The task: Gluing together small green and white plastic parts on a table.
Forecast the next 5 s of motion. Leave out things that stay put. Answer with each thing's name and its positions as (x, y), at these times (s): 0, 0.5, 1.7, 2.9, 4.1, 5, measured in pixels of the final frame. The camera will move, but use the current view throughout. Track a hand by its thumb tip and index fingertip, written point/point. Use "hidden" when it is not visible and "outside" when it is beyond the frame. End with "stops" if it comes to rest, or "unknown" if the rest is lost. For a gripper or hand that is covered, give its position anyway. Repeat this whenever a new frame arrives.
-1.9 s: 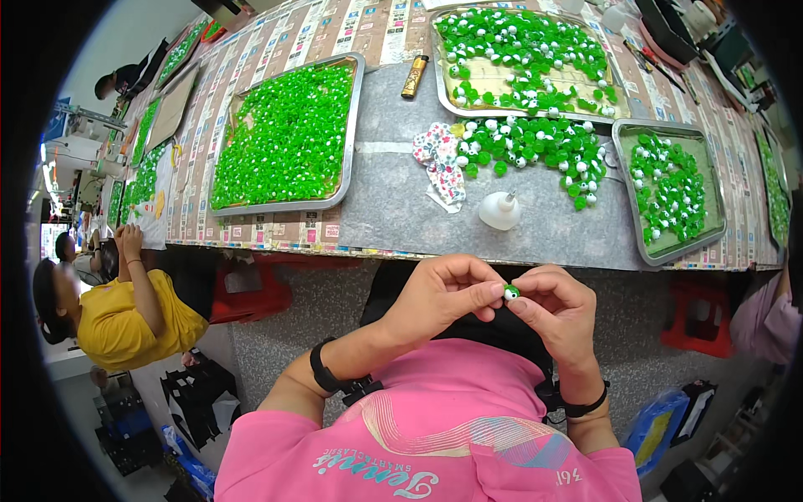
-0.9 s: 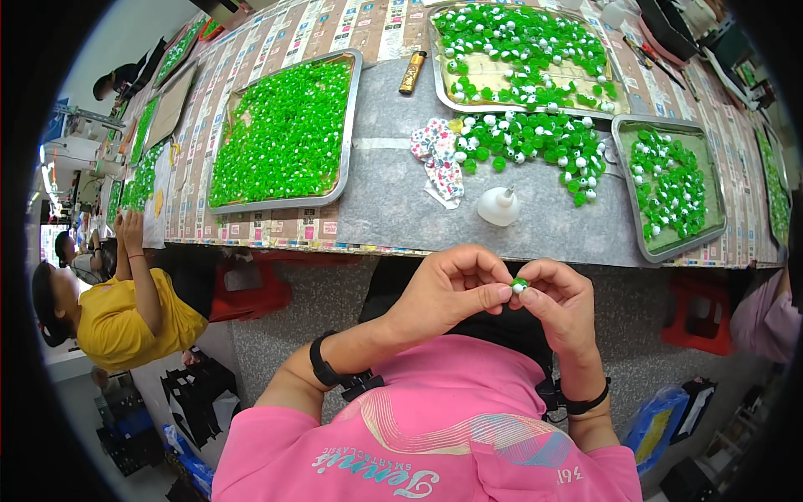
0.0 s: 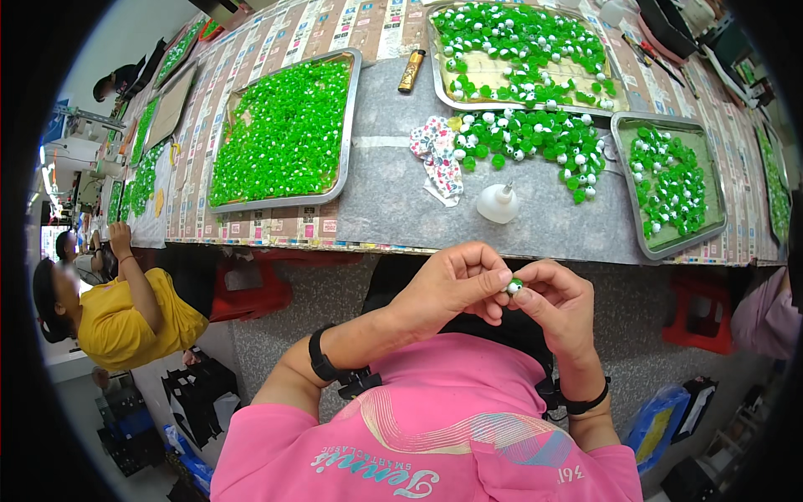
green and white plastic toy head: (514, 286) (520, 285) (511, 290) (503, 283) (496, 287) (494, 291)
left hand: (506, 272)/(504, 279) (504, 269)/(509, 279) (505, 308)/(516, 279) (493, 282)/(505, 276) (490, 297)/(496, 277) (488, 301)/(498, 280)
right hand: (518, 295)/(516, 275) (526, 290)/(522, 274) (519, 291)/(514, 282) (513, 279)/(510, 281) (505, 295)/(502, 282) (505, 301)/(505, 288)

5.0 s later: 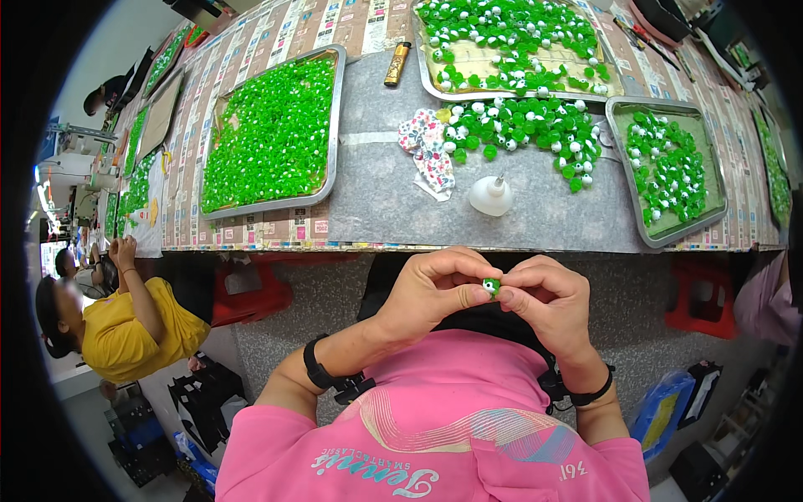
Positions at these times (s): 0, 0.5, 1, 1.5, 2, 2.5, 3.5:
green and white plastic toy head: (491, 286) (489, 284) (490, 286) (488, 277) (483, 279) (489, 295) (512, 344)
small green plastic part: hidden hidden hidden (491, 289) (481, 293) (478, 298) hidden
left hand: (485, 297)/(494, 275) (485, 296)/(491, 276) (485, 296)/(493, 279) (481, 284)/(493, 265) (475, 279)/(493, 273) (473, 282)/(500, 288) (510, 332)/(523, 332)
right hand: (502, 296)/(502, 282) (499, 295)/(502, 281) (499, 295)/(502, 283) (501, 287)/(501, 279) (504, 287)/(503, 272) (495, 304)/(491, 278) (518, 342)/(520, 329)

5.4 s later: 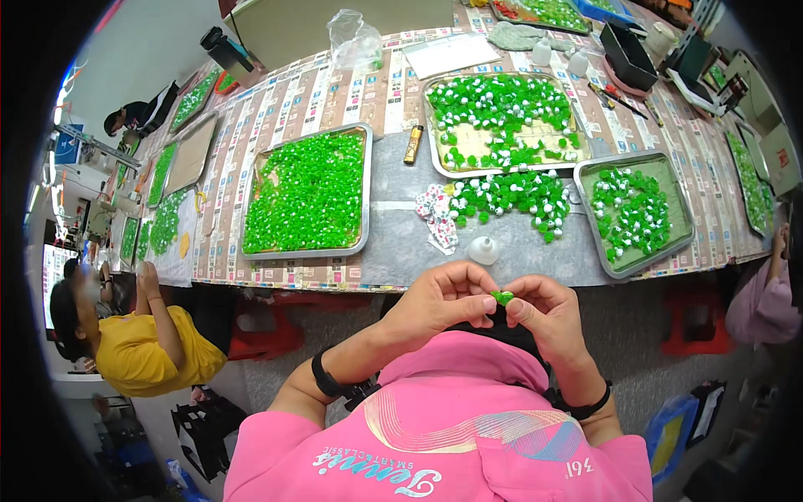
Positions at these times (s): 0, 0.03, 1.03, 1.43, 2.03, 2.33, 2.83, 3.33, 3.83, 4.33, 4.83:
green and white plastic toy head: (506, 297) (506, 296) (529, 284) (523, 280) (482, 283) (475, 279) (479, 260) (492, 269) (489, 271) (493, 284) (493, 286)
small green plastic part: (496, 295) (496, 294) (518, 288) hidden hidden hidden (478, 270) (484, 274) (483, 275) hidden hidden
left hand: (491, 300)/(495, 292) (493, 299)/(497, 290) (519, 294)/(516, 283) (519, 280)/(521, 270) (476, 292)/(479, 274) (469, 288)/(476, 271) (468, 266)/(475, 254) (479, 285)/(482, 262) (472, 278)/(480, 261) (478, 282)/(484, 278) (481, 281)/(484, 279)
right hand: (509, 304)/(506, 291) (510, 302)/(506, 289) (531, 295)/(533, 275) (531, 295)/(533, 274) (491, 293)/(497, 289) (482, 292)/(488, 288) (484, 283)/(485, 273) (493, 275)/(492, 260) (494, 275)/(492, 266) (487, 289)/(493, 281) (495, 285)/(488, 284)

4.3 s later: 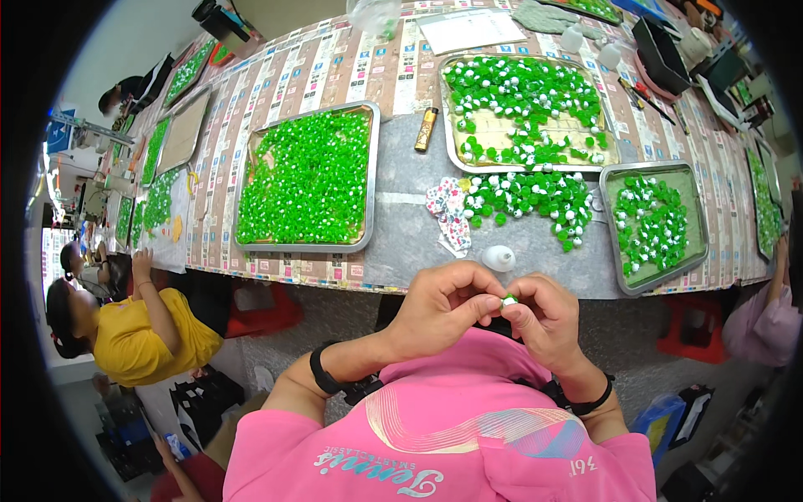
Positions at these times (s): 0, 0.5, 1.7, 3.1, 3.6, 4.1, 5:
green and white plastic toy head: (509, 302) (509, 305) (496, 310) (515, 314) (552, 301) (587, 272) (593, 254)
small green plastic part: hidden hidden hidden (451, 276) (364, 113) hidden hidden
clear plastic bag: (375, 15) (375, 15) (375, 15) (375, 15) (375, 15) outside outside
left hand: (494, 301)/(500, 296) (497, 299)/(500, 296) (487, 294)/(485, 322) (438, 266)/(465, 286) (350, 108)/(368, 128) outside (404, 8)/(404, 5)
right hand: (503, 308)/(508, 297) (511, 305)/(503, 299) (492, 314)/(496, 303) (511, 324)/(513, 305) (545, 310)/(552, 295) (583, 278)/(589, 269) (588, 262)/(593, 253)

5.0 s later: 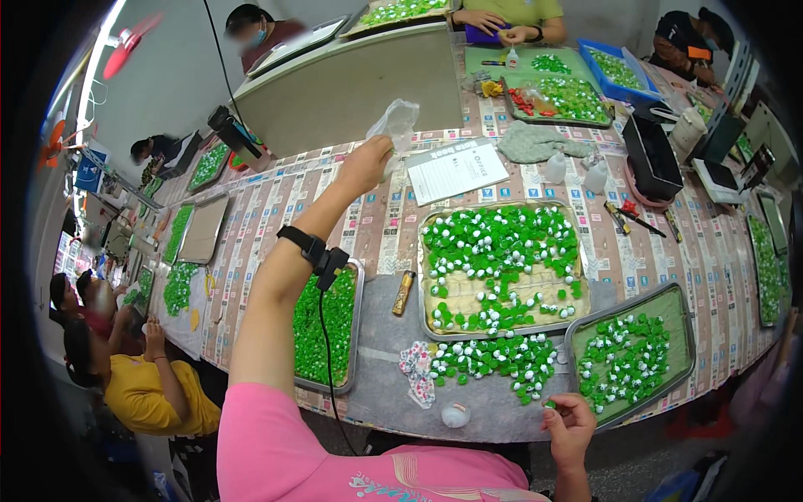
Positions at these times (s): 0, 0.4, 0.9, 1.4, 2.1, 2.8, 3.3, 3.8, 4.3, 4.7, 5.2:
green and white plastic toy head: (550, 405) (550, 405) (549, 403) (549, 418) (504, 418) (486, 393) hidden hidden hidden hidden hidden
clear plastic bag: (394, 133) (389, 137) (367, 151) (370, 146) (400, 213) stops
small green plastic part: hidden hidden hidden hidden hidden hidden hidden (335, 355) (367, 362) (392, 366) (397, 367)
left hand: (388, 152)/(389, 149) (378, 155)/(376, 155) (366, 156)/(364, 176) (354, 169)/(354, 172) (375, 376)/(380, 363) (340, 358)/(336, 347) (319, 349)/(319, 337) (331, 360)/(335, 345) (360, 385)/(346, 373) (372, 398)/(363, 391) (394, 378)/(390, 369)
right hand: (544, 412)/(552, 402) (546, 412)/(554, 401) (543, 410)/(551, 401) (544, 422)/(552, 412) (502, 423)/(507, 413) (504, 407)/(506, 397) (479, 426)/(487, 407) (465, 420)/(469, 400) stops

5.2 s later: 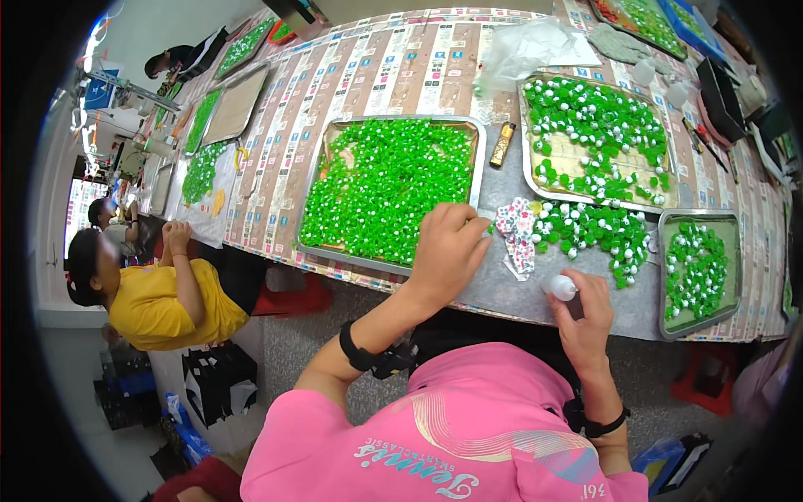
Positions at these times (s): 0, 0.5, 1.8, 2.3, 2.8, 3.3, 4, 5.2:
white glue bottle: (560, 287) (562, 296) (599, 328) (596, 327) (597, 328) (598, 330) (592, 322) (594, 324)
small green plastic part: (489, 230) hidden (534, 291) (536, 292) (537, 293) (533, 286) (532, 288) (525, 288)
left hand: (486, 242)/(486, 228) (492, 228)/(493, 226) (527, 292)/(530, 284) (530, 296)/(530, 287) (529, 297)/(529, 288) (524, 284)/(530, 282) (525, 283)/(529, 285) (518, 284)/(522, 283)
right hand: (557, 299)/(568, 274) (555, 304)/(566, 275) (580, 335)/(604, 319) (578, 333)/(602, 317) unknown

